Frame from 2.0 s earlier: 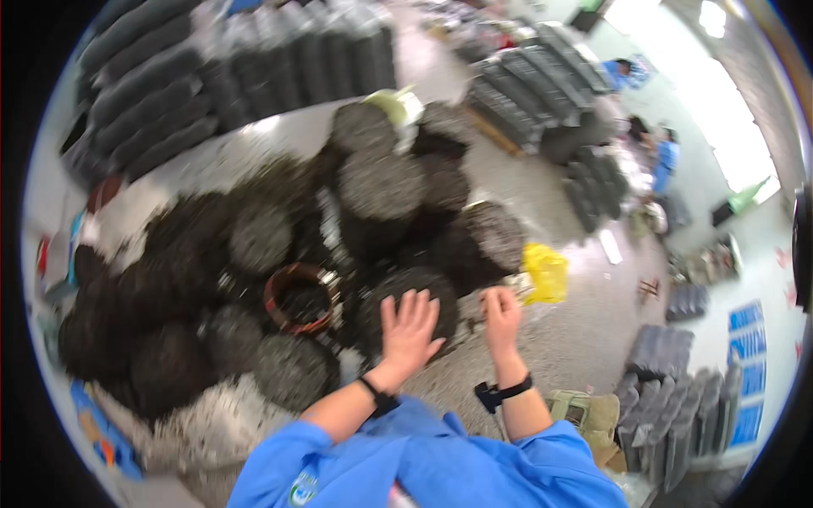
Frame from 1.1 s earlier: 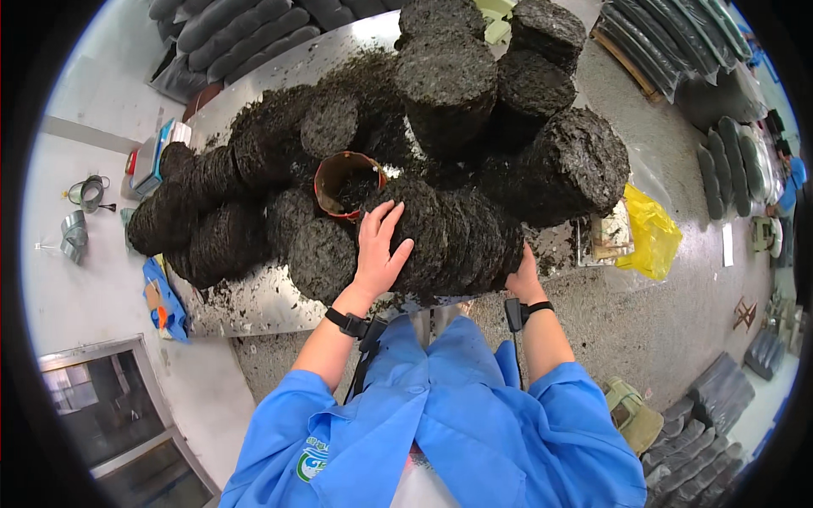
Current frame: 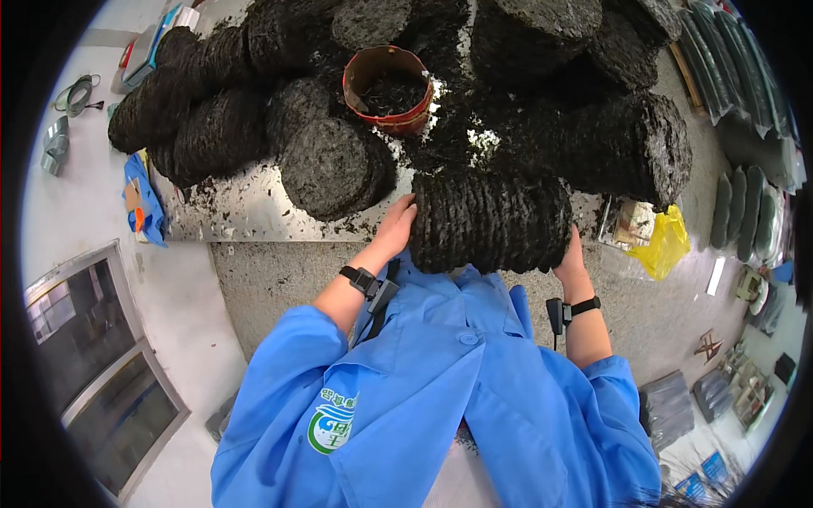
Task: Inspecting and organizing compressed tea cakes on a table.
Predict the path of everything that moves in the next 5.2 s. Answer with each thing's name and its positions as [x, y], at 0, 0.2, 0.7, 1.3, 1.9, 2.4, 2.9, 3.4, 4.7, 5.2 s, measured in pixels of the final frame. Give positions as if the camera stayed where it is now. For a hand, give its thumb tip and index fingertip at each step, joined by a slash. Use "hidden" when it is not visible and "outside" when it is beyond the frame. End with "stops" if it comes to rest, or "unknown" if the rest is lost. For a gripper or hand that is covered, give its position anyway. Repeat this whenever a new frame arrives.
tall stack of dark round cakes: [490, 224] [493, 216] [493, 206] [467, 202] [470, 195] [468, 194] [471, 203] [464, 194] [461, 200] [458, 203]
left hand: [410, 203]/[408, 193] [379, 187]/[396, 181] [402, 187]/[410, 173] [384, 210]/[389, 224] [426, 241]/[429, 230] [430, 252]/[429, 248] [423, 202]/[420, 196] [427, 252]/[429, 247] [482, 152]/[486, 144] [514, 162]/[513, 156]
right hand: [570, 223]/[552, 214] [583, 223]/[566, 210] [576, 212]/[561, 202] [528, 203]/[549, 164] [533, 210]/[556, 180] [529, 208]/[555, 176] [524, 215]/[547, 186] [524, 213]/[549, 181] [517, 213]/[538, 172] [521, 186]/[534, 174]

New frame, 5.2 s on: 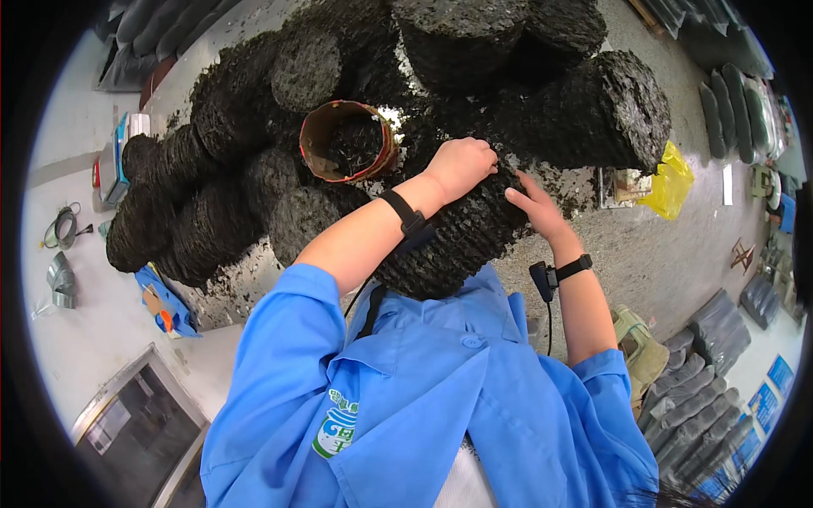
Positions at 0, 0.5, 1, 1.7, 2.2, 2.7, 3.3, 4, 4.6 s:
tall stack of dark round cakes: [451, 229] [449, 228] [451, 222] [468, 216] [470, 218] [480, 217] [476, 117] [499, 123] [499, 123]
short stack of dark round cakes: [306, 221] [306, 221] [306, 221] [306, 221] [306, 221] [306, 221] [306, 221] [312, 241] [308, 266]
red cylindrical container: [347, 142] [347, 142] [347, 142] [347, 142] [347, 142] [347, 142] [347, 142] [347, 142] [323, 154]
left hand: [491, 171]/[489, 164] [493, 158]/[493, 155] [345, 220]/[330, 243] [408, 243]/[390, 223] [423, 251]/[390, 219] [438, 305]/[404, 232] [524, 186]/[501, 122] [336, 281]/[336, 240] [289, 281]/[261, 261]
right hand: [506, 193]/[516, 171] [507, 186]/[515, 167] [522, 189]/[533, 174] [532, 224]/[555, 198] [524, 248]/[536, 203] [571, 201]/[538, 187] [526, 159]/[504, 162] [411, 223]/[407, 222] [338, 192]/[333, 171]

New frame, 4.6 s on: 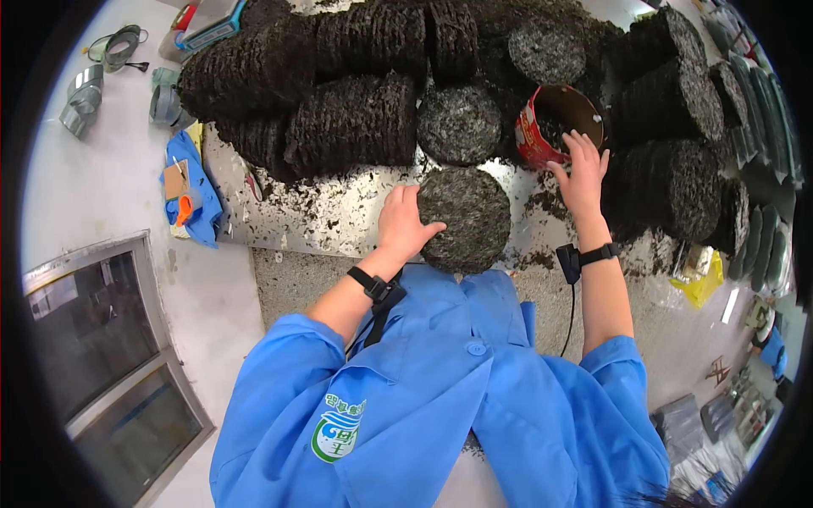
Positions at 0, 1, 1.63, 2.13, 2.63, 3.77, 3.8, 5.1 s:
dark round flat cake: hidden [525, 224] [558, 201] [563, 193] [575, 196] [568, 225] [568, 225] [559, 223]
left hand: [439, 225]/[417, 189] [481, 204]/[486, 196] [539, 239]/[542, 234] [550, 229]/[552, 224] [563, 124]/[555, 121] [578, 199]/[583, 183] [580, 201]/[585, 192] [575, 193]/[579, 190]
right hand: [554, 167]/[564, 148] [566, 254]/[561, 233] [566, 246]/[564, 230] [570, 241]/[568, 222] [575, 242]/[572, 245] [602, 211]/[594, 196] [601, 211]/[594, 195] [603, 232]/[597, 205]

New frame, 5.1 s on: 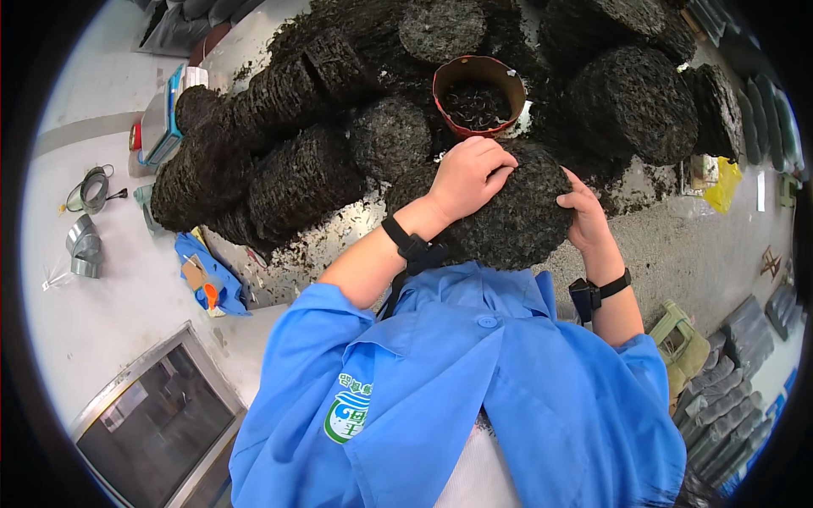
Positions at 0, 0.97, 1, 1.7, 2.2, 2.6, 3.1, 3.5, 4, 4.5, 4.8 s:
dark round flat cake: [508, 203] [536, 176] [536, 176] hidden hidden hidden hidden hidden hidden hidden hidden
dark round flat cake: hidden [430, 217] [428, 218] [466, 189] [510, 155] [505, 141] [554, 129] [529, 125] [550, 111] [559, 123] [490, 160]
left hand: [507, 170]/[509, 165] [414, 207]/[409, 195] [413, 207]/[411, 194] [440, 196]/[449, 186] [471, 199]/[474, 185] [476, 203]/[483, 197] [492, 109]/[491, 105] [511, 140]/[508, 135] [504, 144]/[503, 137] [451, 79]/[450, 84] [468, 139]/[469, 123]
right hand: [560, 194]/[547, 166] [477, 230]/[481, 195] [478, 232]/[477, 195] [518, 240]/[501, 199] [530, 197]/[522, 177] [531, 189]/[523, 172] [559, 178]/[556, 158] [533, 179]/[535, 156] [551, 160]/[552, 140] [558, 168]/[554, 147] [549, 208]/[542, 158]

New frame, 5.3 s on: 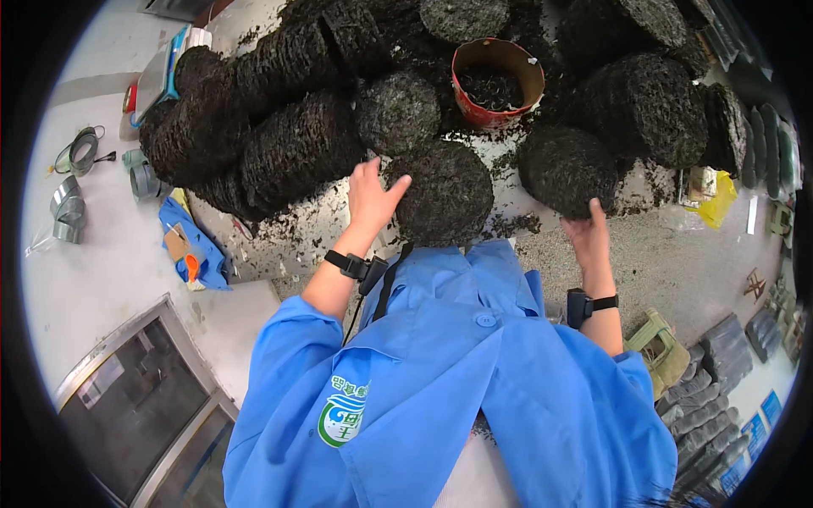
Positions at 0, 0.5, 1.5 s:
dark round flat cake: [568, 171] [553, 161] [553, 161]
dark round flat cake: [441, 192] [457, 195] [473, 174]
left hand: [402, 176]/[379, 154] [415, 183]/[409, 172] [488, 163]/[489, 155]
right hand: [585, 203]/[580, 199] [509, 201]/[519, 178] [501, 167]/[496, 146]

